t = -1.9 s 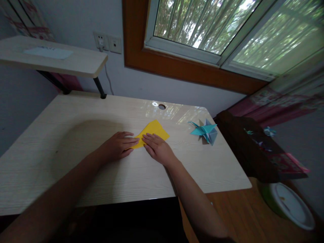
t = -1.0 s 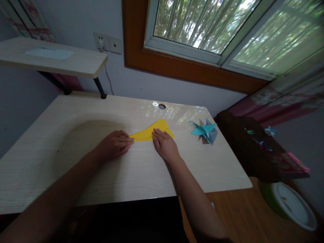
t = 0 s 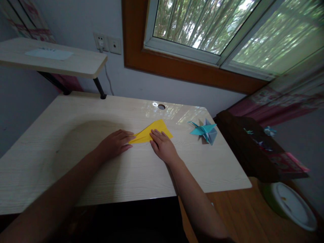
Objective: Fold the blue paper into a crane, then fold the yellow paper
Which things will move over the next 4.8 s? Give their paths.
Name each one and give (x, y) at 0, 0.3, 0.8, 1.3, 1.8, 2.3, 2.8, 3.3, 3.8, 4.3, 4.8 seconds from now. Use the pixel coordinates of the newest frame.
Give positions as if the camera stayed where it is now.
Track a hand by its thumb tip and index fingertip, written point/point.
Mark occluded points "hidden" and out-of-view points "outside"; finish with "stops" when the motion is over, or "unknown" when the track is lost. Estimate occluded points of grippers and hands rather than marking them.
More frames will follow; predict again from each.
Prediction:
yellow paper airplane: (152, 132) (151, 132) (150, 133) (150, 133) (151, 133) (152, 133) (152, 131) (149, 133) (142, 125) (145, 127) (147, 130)
left hand: (131, 145)/(136, 138) (130, 144)/(135, 139) (128, 142)/(133, 140) (130, 145)/(134, 141) (129, 143)/(134, 141) (131, 145)/(136, 139) (128, 143)/(135, 138) (125, 139)/(131, 135) (119, 130)/(122, 127) (123, 131)/(123, 128) (128, 138)/(131, 137)
right hand: (152, 142)/(149, 134) (151, 143)/(147, 134) (150, 143)/(147, 136) (151, 142)/(147, 138) (150, 144)/(146, 137) (153, 141)/(148, 137) (155, 140)/(151, 138) (157, 139)/(154, 136) (164, 136)/(164, 131) (150, 145)/(144, 137) (146, 145)/(142, 141)

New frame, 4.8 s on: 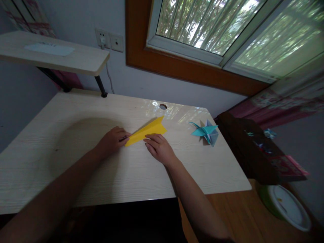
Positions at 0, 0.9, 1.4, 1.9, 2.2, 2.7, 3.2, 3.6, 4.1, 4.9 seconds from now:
left hand: (129, 138)/(132, 136) (135, 151)/(142, 142) (135, 152)/(143, 144) (135, 153)/(143, 148) (135, 153)/(142, 148) (134, 154)/(141, 152) (131, 158)/(138, 157) (136, 157)/(144, 146) (129, 140)/(134, 134) (125, 133)/(124, 130)
right hand: (147, 145)/(143, 140) (152, 141)/(149, 136) (149, 143)/(145, 137) (147, 147)/(142, 139) (146, 143)/(144, 132) (151, 127)/(151, 118) (152, 124)/(151, 115) (153, 124)/(153, 116) (164, 123)/(163, 117) (154, 128)/(152, 128)

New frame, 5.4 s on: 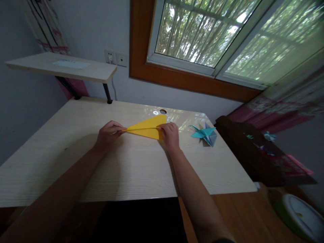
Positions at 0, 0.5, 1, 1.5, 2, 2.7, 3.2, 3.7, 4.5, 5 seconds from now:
yellow paper airplane: (149, 127) (148, 126) (150, 126) (150, 122) (152, 122) (151, 126) (152, 129) (149, 128) (152, 120) (136, 115)
left hand: (127, 131)/(127, 129) (125, 130)/(124, 128) (125, 130)/(125, 128) (125, 131)/(127, 131) (128, 136)/(132, 135) (127, 132)/(127, 127) (127, 132)/(128, 126) (125, 130)/(125, 130) (132, 140)/(134, 141) (129, 137)/(131, 132)
right hand: (159, 127)/(158, 128) (166, 126)/(165, 126) (168, 125)/(166, 124) (169, 125)/(168, 121) (152, 132)/(149, 125) (153, 131)/(152, 129) (154, 129)/(154, 128) (156, 129)/(155, 125) (146, 136)/(142, 130) (151, 132)/(148, 130)

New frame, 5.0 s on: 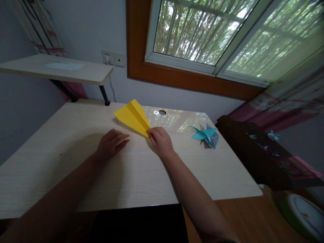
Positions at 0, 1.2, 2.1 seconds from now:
yellow paper airplane: (134, 117) (131, 131) (175, 123)
left hand: (127, 141)/(129, 136) (120, 131)/(120, 131) (113, 128)/(115, 122)
right hand: (150, 135)/(147, 133) (152, 135)/(151, 133) (185, 132)/(183, 129)

